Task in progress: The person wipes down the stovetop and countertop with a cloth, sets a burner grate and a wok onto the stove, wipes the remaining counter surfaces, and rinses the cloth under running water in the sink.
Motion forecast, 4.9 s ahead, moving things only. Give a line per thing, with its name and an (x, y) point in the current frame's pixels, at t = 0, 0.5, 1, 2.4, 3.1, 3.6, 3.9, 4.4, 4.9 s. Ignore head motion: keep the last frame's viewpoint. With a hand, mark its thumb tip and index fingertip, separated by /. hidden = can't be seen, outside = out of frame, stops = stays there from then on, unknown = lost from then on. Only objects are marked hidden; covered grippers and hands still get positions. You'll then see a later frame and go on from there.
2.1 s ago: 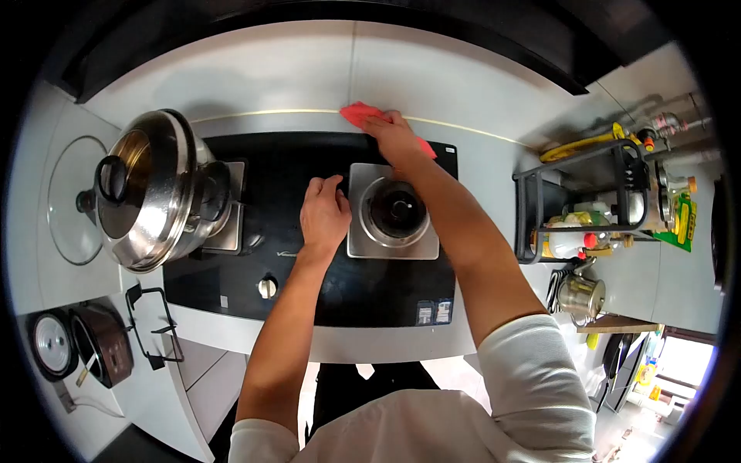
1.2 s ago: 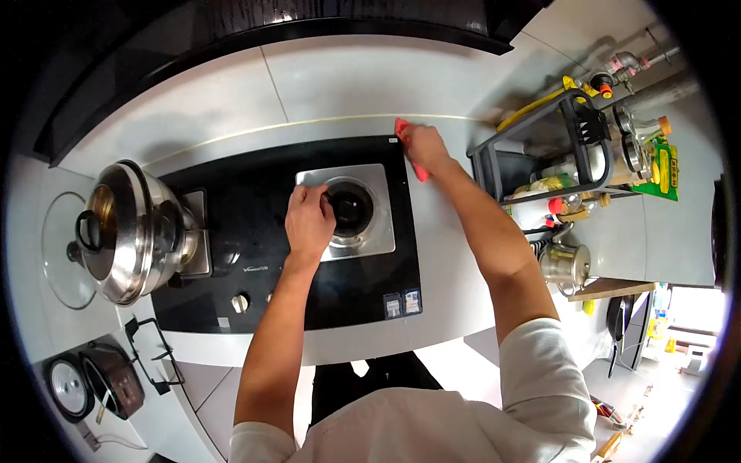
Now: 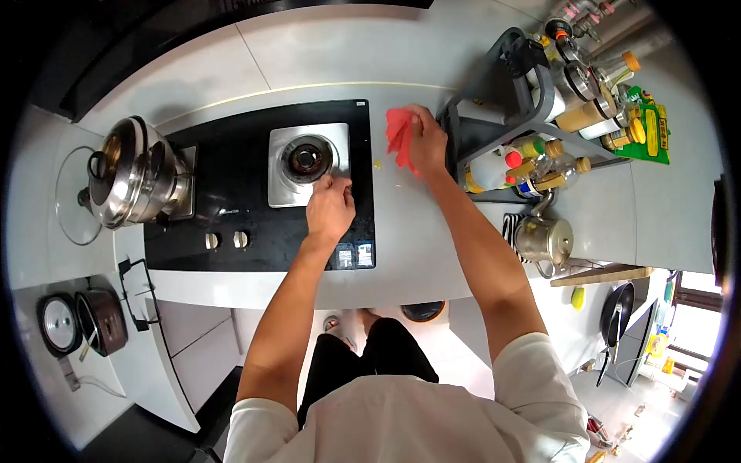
red cleaning cloth: (401, 134) (389, 153) (412, 267) (383, 166) (371, 208) (358, 178) (350, 233) (348, 168) (352, 183)
left hand: (347, 190)/(348, 183) (349, 214)/(352, 206) (380, 280)/(384, 273) (328, 229)/(330, 219) (323, 218)/(325, 209) (308, 246)/(310, 237) (306, 253)/(308, 245) (309, 238)/(311, 229) (303, 223)/(304, 214)
right hand: (417, 115)/(409, 107) (388, 165)/(375, 163) (415, 285)/(409, 289) (396, 150)/(394, 143) (362, 222)/(351, 210) (358, 167)/(356, 152) (346, 246)/(336, 239) (339, 160)/(338, 146) (345, 188)/(336, 176)

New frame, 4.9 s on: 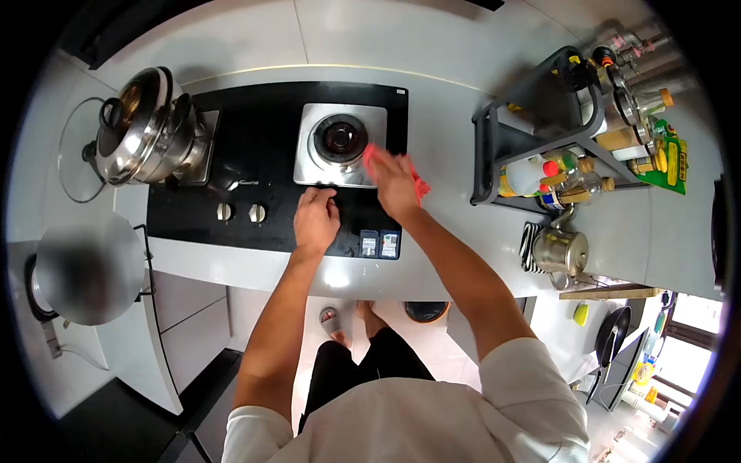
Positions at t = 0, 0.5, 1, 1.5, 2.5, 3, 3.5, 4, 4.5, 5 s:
red cleaning cloth: (388, 169) (373, 103) (277, 120) (245, 123) (208, 182) (186, 193) (178, 237) (195, 236) (301, 254) (254, 280)
left hand: (331, 203)/(334, 193) (299, 178)/(301, 170) (254, 181)/(255, 172) (216, 199)/(217, 190) (197, 238)/(197, 229) (184, 259)/(184, 250) (176, 280)/(175, 273) (180, 278)/(180, 270) (211, 304)/(212, 297) (200, 306)/(200, 299)
right hand: (379, 173)/(372, 160) (371, 105)/(369, 95) (282, 129)/(272, 125) (233, 137)/(223, 131) (201, 185)/(193, 181) (182, 206)/(176, 196) (187, 249)/(180, 251) (195, 248)/(183, 235) (303, 264)/(293, 247) (254, 271)/(248, 250)

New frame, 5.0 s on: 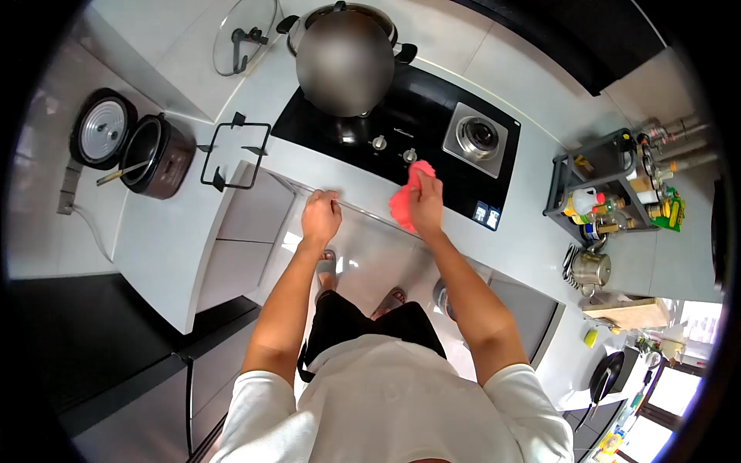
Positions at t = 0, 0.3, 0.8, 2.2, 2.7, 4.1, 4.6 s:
red cleaning cloth: (410, 197) (379, 167) (385, 169) (388, 172) (366, 160) (393, 129) (411, 117)
left hand: (334, 204)/(336, 198) (306, 158)/(306, 151) (299, 153)/(298, 147) (299, 155)/(299, 148) (290, 152)/(290, 148) (351, 152)/(353, 145) (352, 154)/(354, 146)
right hand: (415, 188)/(419, 170) (368, 174)/(363, 161) (374, 175)/(369, 168) (385, 180)/(376, 168) (359, 168)/(351, 160) (391, 134)/(389, 121) (405, 129)/(403, 115)

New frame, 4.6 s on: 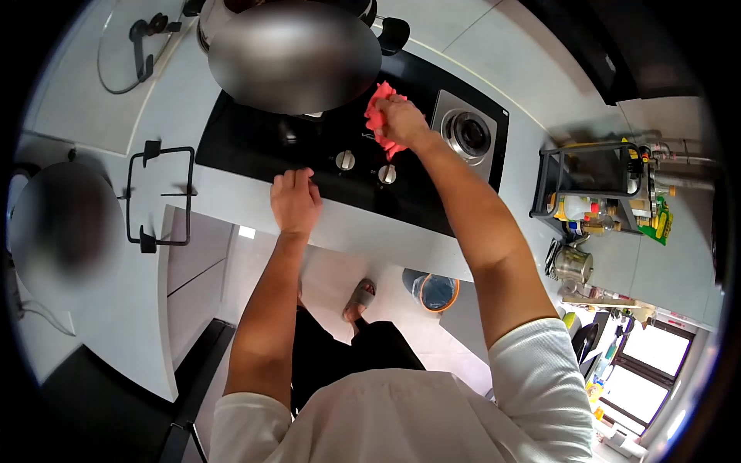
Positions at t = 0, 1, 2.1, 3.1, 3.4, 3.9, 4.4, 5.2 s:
red cleaning cloth: (384, 118) (431, 187) (513, 286) (529, 290) (544, 290) (538, 271) (545, 249) (521, 239)
left hand: (310, 182)/(311, 172) (312, 184)/(315, 175) (453, 263)/(462, 258) (488, 275)/(494, 273) (502, 279)/(507, 278) (499, 270)/(503, 269) (482, 261)/(487, 260) (465, 255)/(469, 253)
right hand: (378, 135)/(373, 115) (411, 201)/(421, 179) (505, 287)/(515, 281) (515, 299)/(524, 290) (537, 289)/(542, 284) (550, 275)/(553, 270) (541, 247)/(547, 239) (508, 251)/(517, 235)

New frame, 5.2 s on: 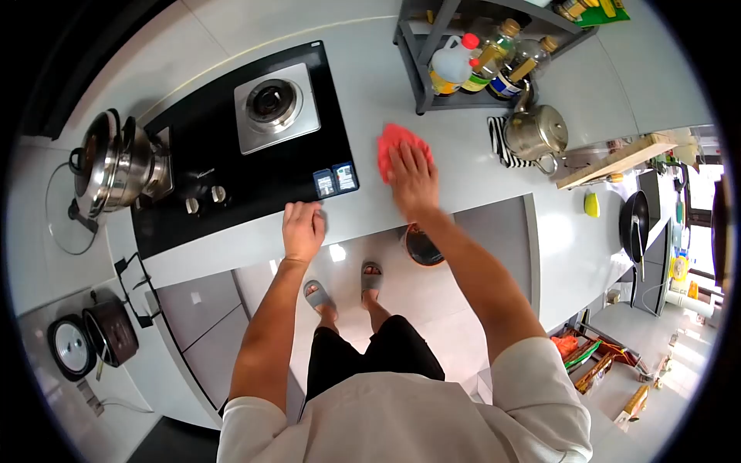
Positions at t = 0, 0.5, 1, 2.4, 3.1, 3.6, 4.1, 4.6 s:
red cleaning cloth: (402, 150) (378, 200) (370, 107) (432, 252) (269, 237) (364, 213) (244, 266) (170, 270)
left hand: (318, 216)/(321, 211) (316, 214)/(319, 210) (329, 139)/(327, 132) (329, 253)/(331, 244) (242, 294)/(241, 287) (250, 285)/(251, 279) (199, 306)/(198, 302) (168, 309)/(166, 306)
right hand: (393, 175)/(392, 150) (394, 220)/(377, 210) (370, 120)/(365, 100) (440, 261)/(430, 247) (277, 249)/(268, 235) (371, 233)/(360, 215) (248, 273)/(239, 262) (179, 287)/(166, 274)

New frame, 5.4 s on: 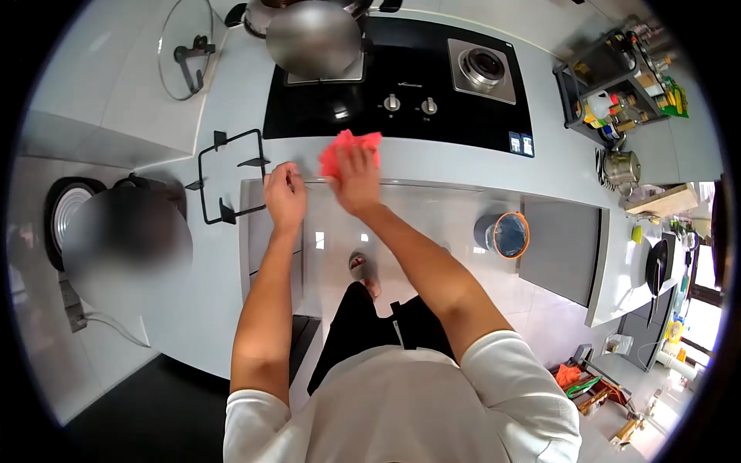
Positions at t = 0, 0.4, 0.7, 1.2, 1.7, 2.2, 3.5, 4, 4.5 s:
red cleaning cloth: (348, 153) (329, 155) (473, 161) (479, 161) (582, 202) (607, 209) (564, 212) (545, 143) (532, 121)
left hand: (294, 173)/(295, 168) (308, 181)/(309, 176) (364, 171)/(365, 164) (443, 174)/(444, 169) (519, 192)/(520, 188) (532, 191)/(534, 187) (566, 178)/(566, 176) (495, 154)/(497, 151) (489, 114)/(492, 109)
right hand: (336, 178)/(343, 147) (336, 176)/(325, 154) (477, 188)/(472, 161) (483, 185)/(477, 164) (573, 212)/(580, 196) (593, 210)/(601, 195) (570, 202)/(565, 205) (558, 146)/(560, 140) (524, 126)/(530, 114)

